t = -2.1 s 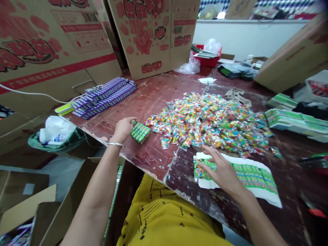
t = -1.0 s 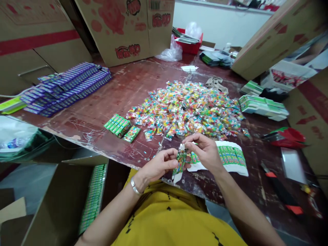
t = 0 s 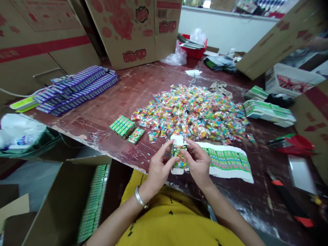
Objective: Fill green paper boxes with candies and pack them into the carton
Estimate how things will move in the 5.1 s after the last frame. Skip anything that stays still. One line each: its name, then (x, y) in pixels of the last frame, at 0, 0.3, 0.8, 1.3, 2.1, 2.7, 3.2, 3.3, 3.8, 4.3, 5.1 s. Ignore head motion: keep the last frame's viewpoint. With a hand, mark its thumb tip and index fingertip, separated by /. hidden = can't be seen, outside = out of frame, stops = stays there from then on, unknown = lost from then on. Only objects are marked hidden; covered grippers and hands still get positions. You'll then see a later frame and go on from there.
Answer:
green paper candy box: (179, 156) (177, 161) (173, 162) (176, 162) (172, 157) (126, 148) (146, 148) (153, 149) (164, 148) (171, 155) (167, 154)
wrapped candy: (152, 137) (152, 137) (152, 137) (152, 137) (152, 137) (151, 138) (163, 132) (165, 134) hidden hidden hidden
left hand: (178, 157)/(172, 141) (177, 160)/(177, 151) (175, 160)/(169, 148) (177, 165)/(174, 144) (168, 154)/(167, 144) (124, 153)/(125, 146) (145, 154)/(145, 146) (151, 155)/(152, 148) (164, 154)/(158, 140) (171, 157)/(164, 144) (165, 156)/(165, 143)
right hand: (182, 151)/(185, 139) (181, 152)/(181, 154) (179, 153)/(180, 152) (181, 148)/(184, 149) (172, 168)/(170, 144) (154, 139)/(149, 137) (164, 134)/(164, 128) (168, 134)/(169, 128) (167, 141)/(164, 141) (174, 145)/(177, 142) (168, 162)/(167, 146)

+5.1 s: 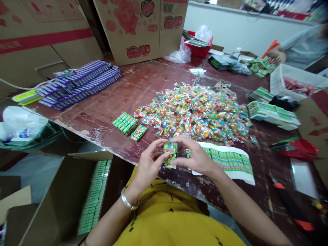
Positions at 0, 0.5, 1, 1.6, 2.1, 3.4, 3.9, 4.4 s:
green paper candy box: (171, 152) (130, 119) (119, 117) stops
green paper candy box: hidden hidden (191, 159) (194, 157) (188, 162) (174, 158) (172, 162) (168, 163)
left hand: (169, 154)/(168, 142) (133, 125)/(132, 114) (118, 111)/(115, 103) (189, 166)/(186, 145) (184, 164)/(191, 154) (174, 159)/(172, 146) (173, 159)/(164, 147) (170, 161)/(167, 145)
right hand: (171, 161)/(170, 144) (169, 154)/(176, 124) (201, 147)/(201, 135) (191, 152)/(191, 144) (195, 144)/(193, 143) (180, 151)/(177, 147) (174, 149)/(177, 150) (173, 148)/(174, 151)

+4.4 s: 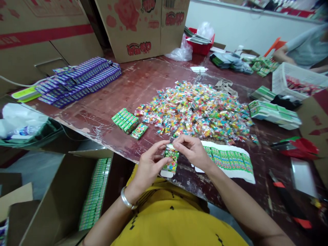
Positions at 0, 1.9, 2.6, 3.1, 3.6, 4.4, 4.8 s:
green paper candy box: (170, 161) (165, 149) hidden hidden (200, 160) (169, 149) (155, 138)
left hand: (171, 159)/(169, 144) (166, 155)/(164, 148) unknown
right hand: (175, 147)/(175, 150) (164, 136)/(164, 139) (176, 144)/(182, 127) unknown

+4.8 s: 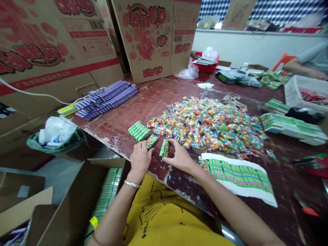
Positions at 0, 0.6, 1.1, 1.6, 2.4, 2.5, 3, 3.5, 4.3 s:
green paper candy box: (165, 148) (154, 142) (148, 139) (149, 139) (146, 140) (147, 140) (150, 138) stops
green paper candy box: (151, 141) (146, 138) (145, 137) hidden hidden hidden hidden hidden hidden
left hand: (152, 149)/(148, 144) (143, 144)/(141, 143) (129, 125)/(126, 124) (136, 126)/(136, 126) (135, 129)/(135, 127) (134, 128)/(134, 127) (150, 153)/(151, 147) (204, 192)/(208, 181) (207, 195)/(208, 184)
right hand: (164, 158)/(168, 141) (151, 152)/(159, 137) (144, 148)/(154, 135) (143, 147)/(155, 128) (143, 144)/(150, 127) (142, 145)/(150, 127) (165, 142)/(172, 125) (221, 155)/(217, 155) (204, 161)/(203, 152)

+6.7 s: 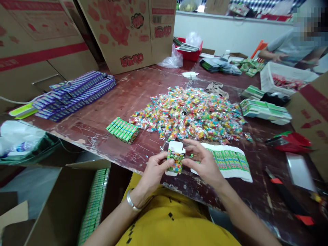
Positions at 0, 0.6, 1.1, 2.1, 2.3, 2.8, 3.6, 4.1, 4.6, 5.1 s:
green paper candy box: (175, 161) (173, 169) (169, 167) (160, 150) (163, 151) (171, 154) (172, 162) (172, 161) (163, 156) (135, 132)
wrapped candy: hidden hidden hidden (173, 134) (175, 130) (172, 141) hidden hidden hidden hidden
left hand: (176, 162)/(178, 158) (174, 166)/(173, 156) (170, 166)/(167, 152) (158, 154)/(152, 147) (164, 158)/(163, 151) (172, 162)/(171, 153) (172, 161)/(165, 151) (171, 163)/(165, 147) (163, 156)/(159, 146) (139, 136)/(134, 136)
right hand: (182, 161)/(180, 152) (177, 156)/(177, 157) (171, 155)/(174, 153) (176, 132)/(174, 132) (181, 128)/(180, 126) (175, 137)/(174, 140) (173, 151)/(175, 149) (171, 149)/(173, 151) (164, 170)/(161, 146) (182, 149)/(183, 134)

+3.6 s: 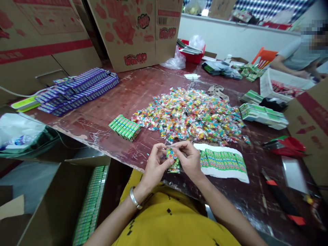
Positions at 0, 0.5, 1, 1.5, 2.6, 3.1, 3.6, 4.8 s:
green paper candy box: (173, 160) (173, 159) (165, 154) (138, 130) (139, 132) stops
left hand: (174, 159)/(167, 149) (173, 161)/(168, 145) (165, 153)/(161, 144) (141, 134)/(136, 134) (184, 169)/(183, 164) (184, 175)/(185, 166) stops
right hand: (175, 149)/(176, 148) (173, 147)/(175, 149) (165, 167)/(164, 144) (183, 148)/(185, 133) (205, 174)/(203, 170) (251, 207)/(253, 192) (259, 211)/(262, 197) (260, 209)/(257, 200)

